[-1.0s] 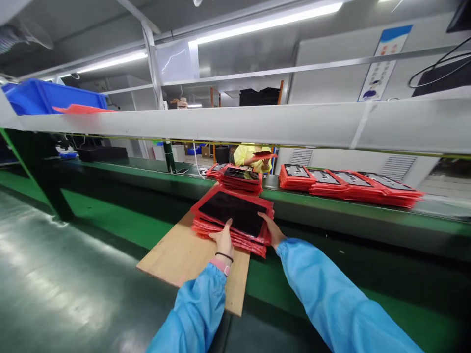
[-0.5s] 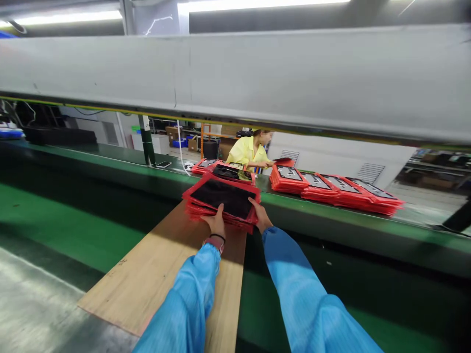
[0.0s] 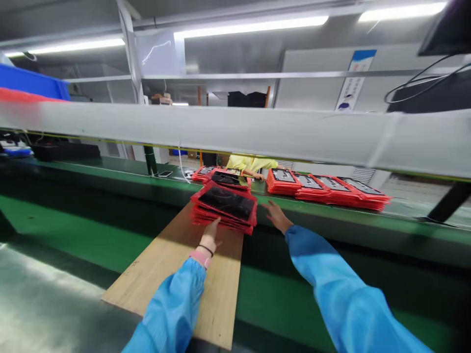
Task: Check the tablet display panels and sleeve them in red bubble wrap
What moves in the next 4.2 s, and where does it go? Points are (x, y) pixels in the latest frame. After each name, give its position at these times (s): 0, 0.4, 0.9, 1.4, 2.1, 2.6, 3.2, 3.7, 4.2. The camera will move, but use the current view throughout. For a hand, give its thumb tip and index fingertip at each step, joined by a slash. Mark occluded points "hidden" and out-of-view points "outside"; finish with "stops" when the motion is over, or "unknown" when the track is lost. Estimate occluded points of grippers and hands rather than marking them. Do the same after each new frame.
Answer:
left hand: (216, 216)/(215, 217) outside unknown
right hand: (266, 198)/(263, 198) (346, 327)/(333, 316) unknown

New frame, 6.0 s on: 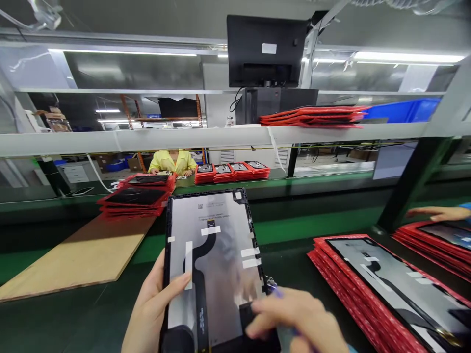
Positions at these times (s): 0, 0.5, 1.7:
tablet display panel: (215, 275) (217, 274) (222, 264)
blue pen: (280, 296) (304, 301) hidden
left hand: (193, 260)/(180, 237) (198, 267)/(179, 237) (223, 340)/(237, 330)
right hand: (282, 329)/(248, 307) (254, 266)/(270, 276) unknown

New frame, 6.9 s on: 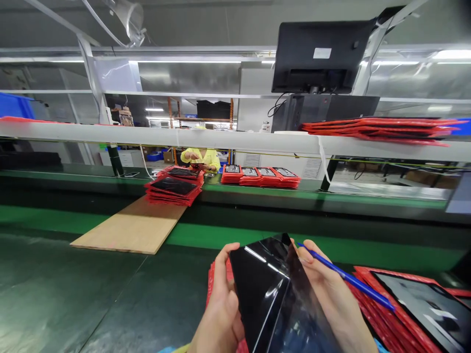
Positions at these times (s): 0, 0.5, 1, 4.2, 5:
tablet display panel: (281, 306) (284, 310) (284, 314) (158, 313) (157, 321)
blue pen: (346, 276) (364, 284) (349, 274) outside outside
left hand: (240, 263)/(236, 244) (229, 252)/(228, 234) (230, 248)/(229, 230) (152, 297)/(147, 279) (234, 334)/(233, 314)
right hand: (303, 254)/(307, 244) (313, 256)/(323, 248) (303, 254)/(310, 243) outside outside

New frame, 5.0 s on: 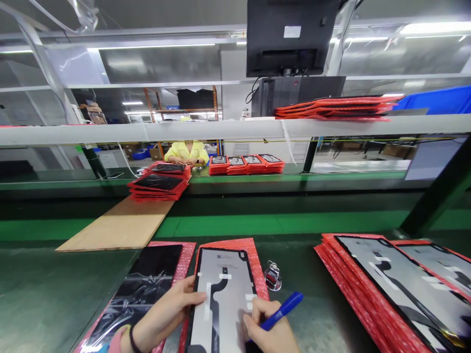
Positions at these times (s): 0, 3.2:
blue pen: (278, 314) (285, 275)
tablet display panel: (223, 304) (216, 232)
left hand: (210, 298)/(211, 284) (167, 227)/(168, 225)
right hand: (240, 317)/(260, 329) (259, 269)/(245, 227)

